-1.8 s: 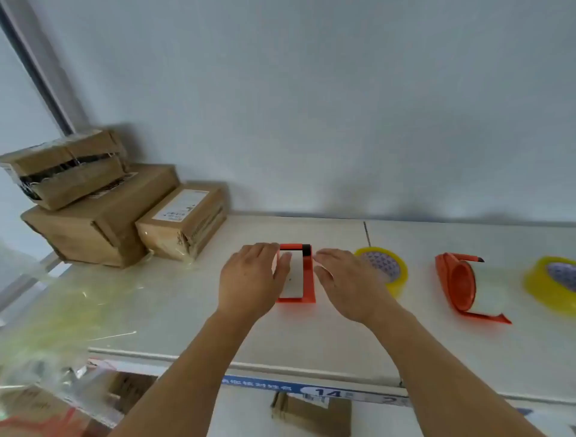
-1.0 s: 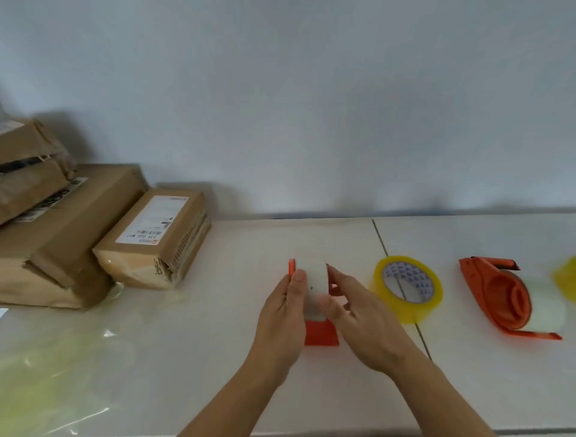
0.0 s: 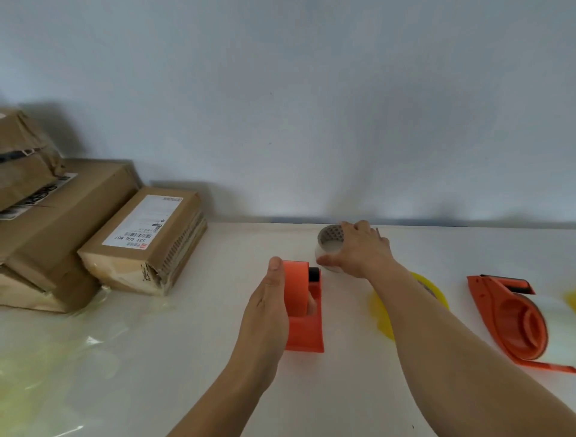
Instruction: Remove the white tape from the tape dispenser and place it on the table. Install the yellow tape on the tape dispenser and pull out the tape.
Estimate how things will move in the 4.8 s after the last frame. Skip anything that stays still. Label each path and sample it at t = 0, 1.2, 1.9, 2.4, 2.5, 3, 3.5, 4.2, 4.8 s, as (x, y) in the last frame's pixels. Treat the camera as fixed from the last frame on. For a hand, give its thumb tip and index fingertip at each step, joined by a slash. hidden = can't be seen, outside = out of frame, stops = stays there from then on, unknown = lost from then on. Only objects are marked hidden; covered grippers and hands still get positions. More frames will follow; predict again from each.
orange tape dispenser: (303, 306) (310, 347) (302, 334) (308, 328) (344, 357) (345, 365) (347, 365) (344, 365) (344, 359)
yellow tape roll: (423, 293) (331, 340) (328, 361) (325, 358) (323, 363) (326, 365) (327, 367) (325, 369) (322, 372)
left hand: (269, 258)/(309, 295) (289, 311)/(308, 308) (307, 344)/(330, 327) (325, 340)/(329, 349) (331, 336)/(332, 343) (312, 330)/(328, 339) (313, 327)/(331, 337) (309, 335)/(327, 354) (303, 335)/(321, 343)
right hand: (315, 255)/(341, 224) (361, 312)/(331, 312) (326, 336)/(317, 334) (329, 318)/(317, 295) (334, 296)/(314, 299) (326, 314)/(313, 303) (355, 273)/(323, 283) (355, 301)/(365, 318) (334, 266)/(338, 275)

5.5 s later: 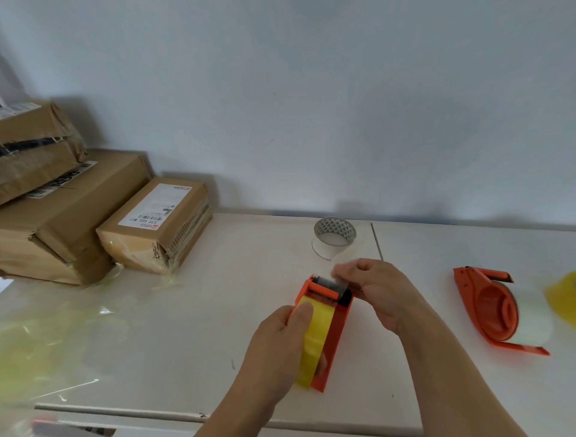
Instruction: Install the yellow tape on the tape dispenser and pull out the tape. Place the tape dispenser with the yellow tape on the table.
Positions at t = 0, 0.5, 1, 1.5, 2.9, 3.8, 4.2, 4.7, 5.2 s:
orange tape dispenser: (333, 329) (332, 328) (324, 316) (321, 287) (302, 239) (281, 283) (277, 286) (282, 290) (291, 302)
yellow tape roll: (312, 341) (307, 346) (297, 341) (291, 325) (290, 293) (315, 317) (316, 312) (318, 311) (333, 326)
left hand: (302, 295)/(314, 319) (314, 315)/(318, 324) (304, 295)/(305, 308) (299, 294)/(299, 301) (256, 264)/(283, 279) (210, 285)/(215, 277) (240, 273)/(246, 276) (245, 276)/(246, 278) (249, 280)/(249, 284)
right hand: (334, 267)/(332, 273) (340, 246)/(337, 251) (347, 246)/(341, 249) (321, 263)/(300, 264) (323, 272)/(317, 254) (281, 304)/(285, 260) (263, 287)/(271, 266) (269, 290)/(271, 268) (284, 310)/(283, 280)

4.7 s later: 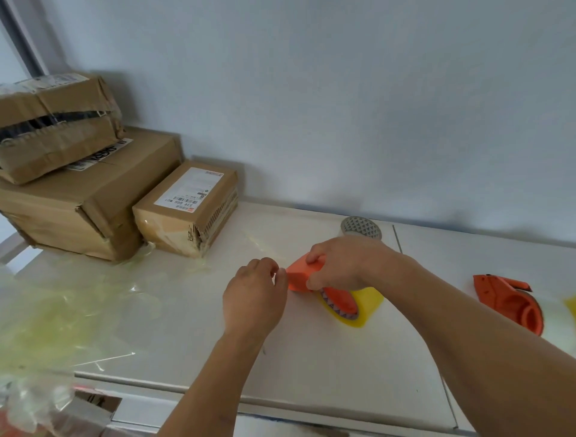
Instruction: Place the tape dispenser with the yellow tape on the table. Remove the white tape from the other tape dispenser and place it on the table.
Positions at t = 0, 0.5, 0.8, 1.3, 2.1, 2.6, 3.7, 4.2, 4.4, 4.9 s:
orange tape dispenser: (317, 281) (326, 293) (337, 301) (352, 314) (384, 310) stops
yellow tape roll: (352, 305) (367, 320) (382, 335) (399, 350) (411, 342) stops
orange tape dispenser: (509, 305) (509, 305) (509, 305) (509, 305) (509, 305) (548, 327) (553, 326) (550, 328) (553, 325) (559, 328)
white tape roll: (558, 323) (558, 323) (558, 323) (558, 323) (558, 323) (566, 327) (569, 275) (535, 267) (547, 267) (547, 267)
yellow tape roll: (572, 308) (572, 308) (572, 308) (572, 308) (572, 308) (572, 308) (572, 308) (572, 308) outside (547, 313)
left hand: (279, 265)/(277, 267) (283, 270)/(280, 273) (293, 268)/(291, 272) (315, 272)/(312, 276) (561, 311)/(525, 291) (570, 325)/(566, 332) outside outside/(575, 321) outside outside
right hand: (307, 281)/(304, 260) (322, 301)/(316, 272) (337, 314)/(327, 281) (349, 326)/(339, 290) (555, 283)/(524, 265) outside/(537, 272) (561, 273)/(555, 243) (527, 255)/(534, 239) outside outside

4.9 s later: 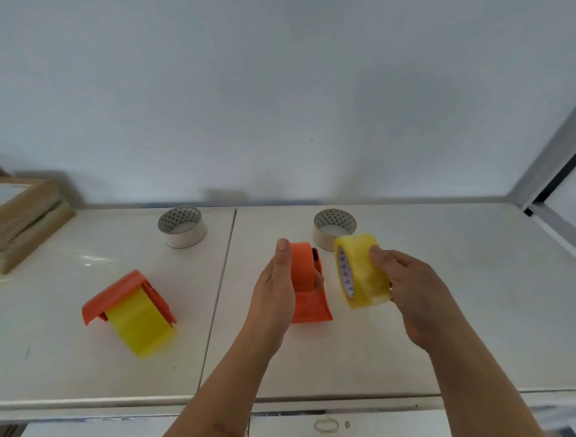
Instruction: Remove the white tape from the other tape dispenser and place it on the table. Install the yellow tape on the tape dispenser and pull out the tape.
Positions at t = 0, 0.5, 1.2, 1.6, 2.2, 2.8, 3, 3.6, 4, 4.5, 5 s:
orange tape dispenser: (308, 284) (294, 286) (288, 297) (290, 295) (319, 298) (321, 296) (321, 296) (321, 296) (321, 296) (320, 297) (316, 294)
yellow tape roll: (362, 270) (317, 279) (302, 285) (304, 292) (302, 293) (302, 298) (301, 300) (303, 302) (304, 305) (296, 313) (292, 313)
left hand: (278, 237)/(319, 269) (274, 247)/(330, 269) (265, 252)/(310, 257) (269, 264)/(310, 267) (300, 276)/(310, 281) (309, 269)/(309, 284) (308, 270)/(307, 277) (306, 271)/(305, 278) (306, 285)/(309, 286) (301, 282)/(310, 295) (295, 295)/(304, 297)
right hand: (371, 246)/(360, 265) (328, 249)/(317, 261) (309, 330)/(311, 257) (307, 266)/(302, 274) (307, 264)/(295, 259) (301, 241)/(294, 253) (311, 246)/(313, 258) (320, 257)/(324, 259) (312, 238)/(318, 244) (316, 223)/(320, 228) (333, 229)/(327, 228)

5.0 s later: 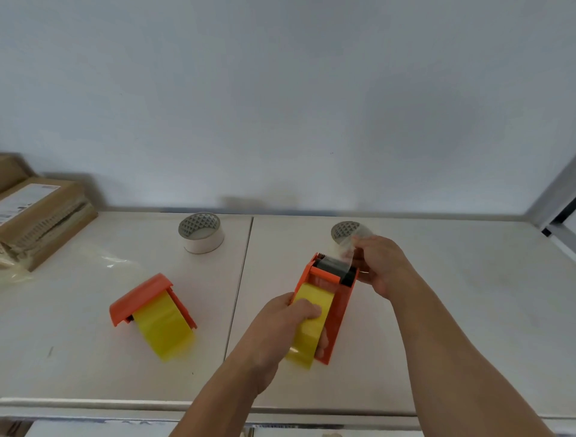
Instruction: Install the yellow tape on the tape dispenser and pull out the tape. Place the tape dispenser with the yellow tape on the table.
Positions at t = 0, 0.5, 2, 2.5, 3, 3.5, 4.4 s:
orange tape dispenser: (335, 306) (334, 284) (307, 260) (299, 278) (301, 281) (318, 294) (359, 318)
yellow tape roll: (310, 324) (303, 317) (337, 291) (335, 293) (339, 298) (357, 317) (402, 353)
left hand: (316, 306)/(324, 309) (297, 285)/(308, 296) (271, 276)/(271, 279) (263, 262)/(261, 261) (262, 256)/(260, 257) (281, 262)/(278, 263) (307, 266)/(302, 267)
right hand: (352, 242)/(345, 240) (332, 258)/(315, 256) (300, 267)/(317, 220) (289, 276)/(296, 265) (292, 283)/(299, 267) (310, 303)/(312, 282) (346, 311)/(344, 282)

